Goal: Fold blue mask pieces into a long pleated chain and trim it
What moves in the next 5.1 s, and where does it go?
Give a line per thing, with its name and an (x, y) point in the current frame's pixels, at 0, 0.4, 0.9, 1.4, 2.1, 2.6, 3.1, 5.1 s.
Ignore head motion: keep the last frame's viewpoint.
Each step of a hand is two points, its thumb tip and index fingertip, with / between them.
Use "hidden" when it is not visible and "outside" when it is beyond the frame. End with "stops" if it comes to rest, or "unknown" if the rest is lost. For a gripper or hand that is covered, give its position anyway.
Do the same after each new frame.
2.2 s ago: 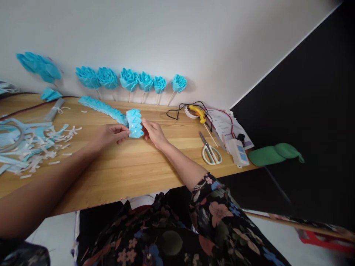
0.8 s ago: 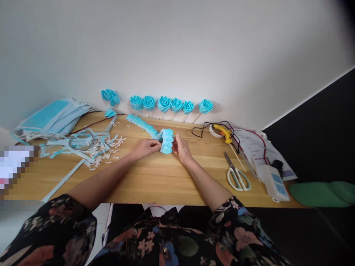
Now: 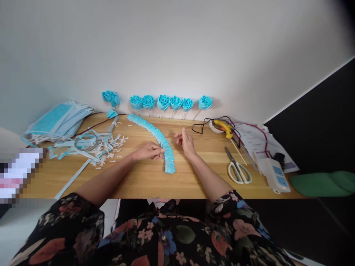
long pleated blue mask chain: (159, 135) (161, 138) (160, 136) (161, 137) (159, 138) (159, 138) (157, 137) (169, 149)
left hand: (166, 151)/(161, 160) (166, 150)/(160, 159) (166, 149)/(160, 159) (167, 151)/(160, 159) (155, 134)/(152, 147) (151, 129)/(150, 141) (141, 124)/(144, 131) (152, 128)/(159, 131)
right hand: (184, 127)/(175, 137) (180, 129)/(173, 137) (176, 131)/(172, 139) (173, 133)/(170, 141) (172, 134)/(170, 142) (172, 136)/(171, 143) (163, 128)/(163, 130) (169, 136)/(172, 140)

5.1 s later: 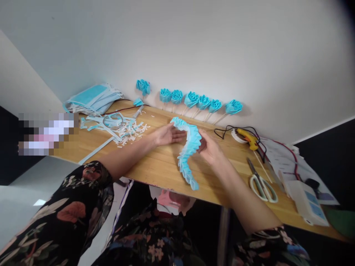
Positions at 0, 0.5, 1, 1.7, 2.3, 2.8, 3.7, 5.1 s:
long pleated blue mask chain: (192, 144) (178, 150) (180, 154) (179, 155) (178, 155) (178, 155) (182, 149) (182, 137)
left hand: (176, 121)/(182, 126) (176, 121)/(184, 125) (181, 125)/(187, 128) (184, 132)/(184, 128) (182, 128)/(182, 123) (180, 127)/(179, 121) (181, 125)/(180, 122) (180, 131)/(177, 121)
right hand: (196, 130)/(196, 135) (195, 120)/(191, 127) (189, 123)/(191, 130) (195, 121)/(185, 127) (187, 127)/(186, 124) (183, 130)/(181, 128) (183, 130)/(183, 124) (186, 127)/(181, 126)

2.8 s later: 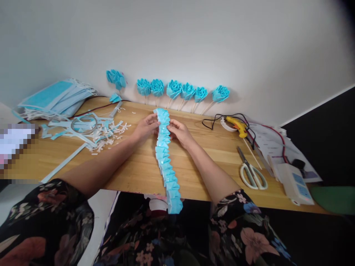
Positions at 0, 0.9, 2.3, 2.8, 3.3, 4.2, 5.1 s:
long pleated blue mask chain: (163, 155) (166, 147) (166, 134) (166, 130) (162, 123) (160, 118) (162, 118)
left hand: (162, 123)/(161, 116) (162, 120)/(162, 118) (163, 128)/(159, 116) (162, 122)/(159, 117) (159, 123)/(156, 112) (161, 122)/(156, 110) (160, 122)/(157, 109)
right hand: (166, 126)/(165, 124) (166, 126)/(166, 118) (168, 122)/(164, 121) (167, 124)/(168, 128) (165, 125)/(166, 131) (165, 124)/(168, 132) (165, 124)/(168, 133)

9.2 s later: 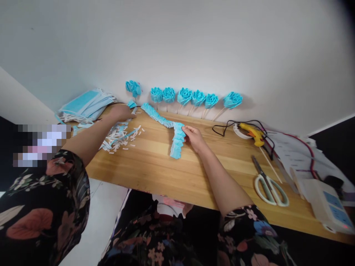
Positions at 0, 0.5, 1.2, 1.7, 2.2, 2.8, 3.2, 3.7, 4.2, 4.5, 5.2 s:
left hand: (136, 117)/(127, 115) (130, 115)/(125, 115) (137, 108)/(130, 108) (129, 101)/(127, 102) unknown
right hand: (181, 127)/(183, 134) (180, 127)/(183, 134) (181, 127)/(182, 134) (181, 127)/(182, 134) (180, 127)/(182, 134) (181, 127)/(183, 133) (181, 123)/(182, 128) (185, 129)/(186, 138) (180, 135)/(184, 143) (184, 132)/(183, 141) (180, 135)/(184, 142)

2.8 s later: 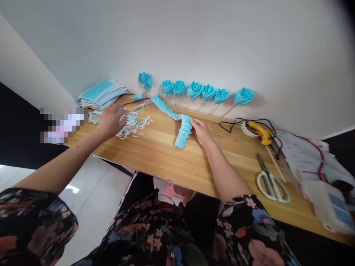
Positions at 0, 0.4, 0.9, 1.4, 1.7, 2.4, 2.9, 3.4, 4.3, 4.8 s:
left hand: (128, 119)/(131, 113) (178, 126)/(180, 126) (188, 130)/(184, 134) (186, 131)/(182, 135) (184, 128)/(181, 133) (187, 128)/(182, 132) (186, 129)/(184, 133) (187, 124)/(182, 131) (187, 134)/(183, 129) (185, 129)/(185, 131)
right hand: (189, 119)/(190, 125) (189, 116)/(190, 121) (193, 121)/(193, 131) (188, 127)/(191, 135) (192, 123)/(190, 133) (188, 127)/(191, 134) (188, 129)/(190, 135) (188, 127)/(190, 133) stops

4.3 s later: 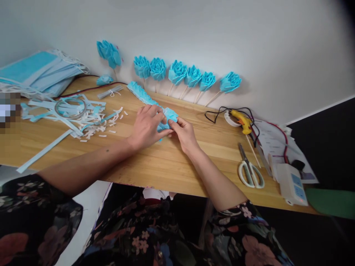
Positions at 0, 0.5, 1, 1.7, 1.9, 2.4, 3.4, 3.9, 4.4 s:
left hand: (170, 129)/(165, 123) (167, 123)/(167, 125) (165, 115)/(164, 122) (166, 118)/(164, 119) (166, 117)/(163, 118) (167, 118)/(167, 118) (166, 118)/(162, 120) stops

